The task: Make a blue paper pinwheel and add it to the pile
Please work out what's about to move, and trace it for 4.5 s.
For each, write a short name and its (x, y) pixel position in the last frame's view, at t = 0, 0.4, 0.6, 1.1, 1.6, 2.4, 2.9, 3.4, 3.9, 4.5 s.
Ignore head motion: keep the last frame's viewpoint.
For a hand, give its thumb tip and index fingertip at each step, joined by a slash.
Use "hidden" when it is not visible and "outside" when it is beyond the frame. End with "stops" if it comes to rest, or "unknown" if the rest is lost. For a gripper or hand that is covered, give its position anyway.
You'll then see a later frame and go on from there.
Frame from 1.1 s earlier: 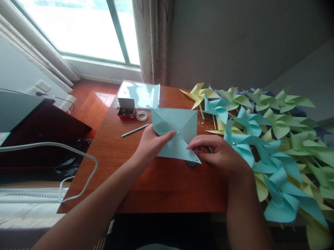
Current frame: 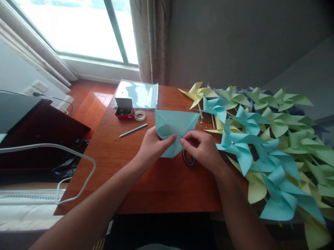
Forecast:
left hand: (180, 138)/(175, 135) (181, 137)/(177, 135) (183, 137)/(178, 135) (180, 137)/(175, 135) (180, 136)/(175, 134) (180, 136)/(176, 130) (180, 136)/(176, 130) (183, 136)/(180, 129) (179, 136)/(175, 134) (180, 141)/(177, 142)
right hand: (181, 141)/(184, 146) (182, 140)/(186, 145) (183, 140)/(187, 145) (182, 139)/(184, 145) (204, 122)/(208, 118) (184, 137)/(177, 140) (185, 139)/(178, 140) (185, 138)/(178, 138) (187, 134)/(186, 131) (191, 135)/(186, 129)

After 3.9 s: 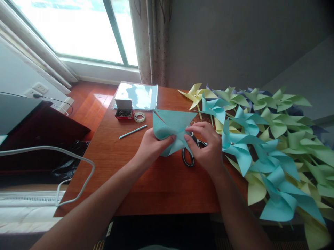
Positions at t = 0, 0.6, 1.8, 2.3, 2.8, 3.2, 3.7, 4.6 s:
blue paper pinwheel: (174, 131) (176, 134) (177, 138) (176, 138) (177, 138) (177, 139) (177, 139) (178, 137)
left hand: (178, 137)/(174, 135) (179, 142)/(176, 143) (176, 142)/(176, 140) (175, 141)/(176, 138) (182, 143)/(176, 141) (181, 144)/(178, 141) (181, 143)/(179, 140) (179, 138)/(174, 137)
right hand: (186, 135)/(185, 132) (190, 136)/(185, 130) (188, 139)/(183, 133) (182, 140)/(184, 133) (185, 138)/(186, 130) (184, 137)/(185, 131) (184, 137)/(184, 132) (195, 132)/(195, 130)

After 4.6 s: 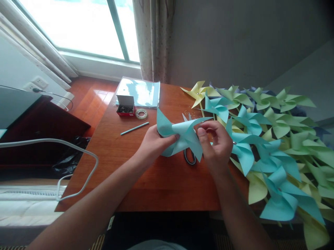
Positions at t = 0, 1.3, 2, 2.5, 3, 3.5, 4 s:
left hand: (182, 136)/(177, 135) (184, 138)/(179, 133) (184, 138)/(180, 131) (184, 139)/(181, 131) (184, 139)/(178, 133) (186, 140)/(183, 137) (185, 142)/(184, 136)
right hand: (199, 130)/(199, 127) (185, 136)/(198, 132) (183, 137)/(195, 133) (183, 137)/(195, 136) (184, 137)/(191, 131) (187, 142)/(185, 137) (189, 142)/(187, 138)

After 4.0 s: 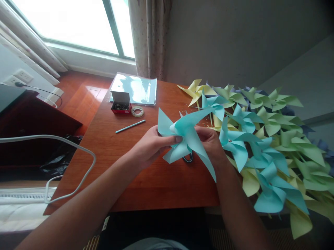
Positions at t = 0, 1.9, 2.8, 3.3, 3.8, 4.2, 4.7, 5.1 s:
blue paper pinwheel: (184, 135) (183, 135) (172, 128) (173, 128) (173, 127) (174, 128) (178, 127) (180, 129)
left hand: (183, 140)/(182, 134) (183, 141)/(182, 134) (178, 131)/(172, 125) (180, 132)/(176, 127) (182, 133)/(177, 127) (182, 133)/(177, 127) (180, 130)/(176, 127) (182, 133)/(177, 130)
right hand: (187, 140)/(185, 136) (185, 137)/(183, 136) (184, 131)/(181, 132) (182, 131)/(180, 131) (182, 131)/(180, 131) (183, 131)/(181, 132) (200, 123)/(202, 125) (194, 129)/(189, 125)

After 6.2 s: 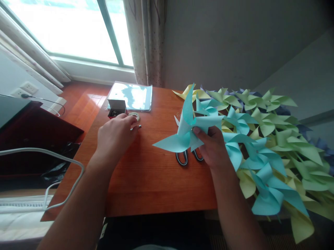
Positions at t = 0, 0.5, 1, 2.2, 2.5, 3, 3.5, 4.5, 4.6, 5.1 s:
blue paper pinwheel: (188, 130) (191, 133) (191, 140) (174, 158) (176, 162) (175, 162) (176, 160) (175, 159) stops
thin blue stick: (134, 128) (155, 136) (164, 148) (159, 142) (160, 143) (158, 151) (159, 150) (161, 150) (161, 150) (162, 146)
left hand: (140, 126)/(139, 125) (160, 128)/(160, 126) (171, 136)/(172, 137) (168, 131)/(167, 138) (170, 135)/(168, 140) (172, 140)/(172, 146) (170, 140)/(170, 143) (172, 143)/(171, 147) (172, 143)/(171, 147) (170, 136)/(169, 142)
right hand: (193, 129)/(194, 125) (196, 129)/(195, 127) (189, 138)/(190, 141) (172, 154)/(170, 156) (175, 155)/(172, 156) (176, 152)/(171, 154) (175, 151)/(172, 153) (174, 149)/(171, 152) stops

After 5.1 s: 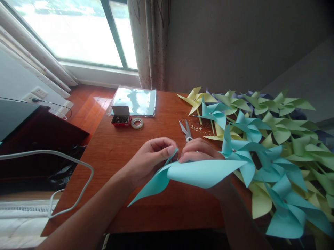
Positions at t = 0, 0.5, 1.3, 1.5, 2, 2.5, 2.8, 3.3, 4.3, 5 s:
thin blue stick: (169, 160) (170, 158) (168, 162) (168, 162) (166, 164) (163, 165) (163, 165) (161, 167) stops
left hand: (177, 149)/(176, 154) (178, 149)/(177, 152) (179, 153)/(179, 156) (179, 153)/(178, 156) (179, 155)/(178, 158) (179, 158)/(178, 160) (179, 158)/(179, 160) (180, 159)/(178, 161) (180, 161)/(182, 163) (180, 162)/(181, 165)
right hand: (181, 164)/(179, 165) (182, 163)/(179, 163) (184, 161)/(179, 162) (183, 160)/(179, 163) (184, 160)/(179, 163) (183, 162)/(179, 164) (181, 162)/(179, 164) (182, 162)/(179, 164) (189, 165)/(179, 167) (192, 165)/(180, 163)

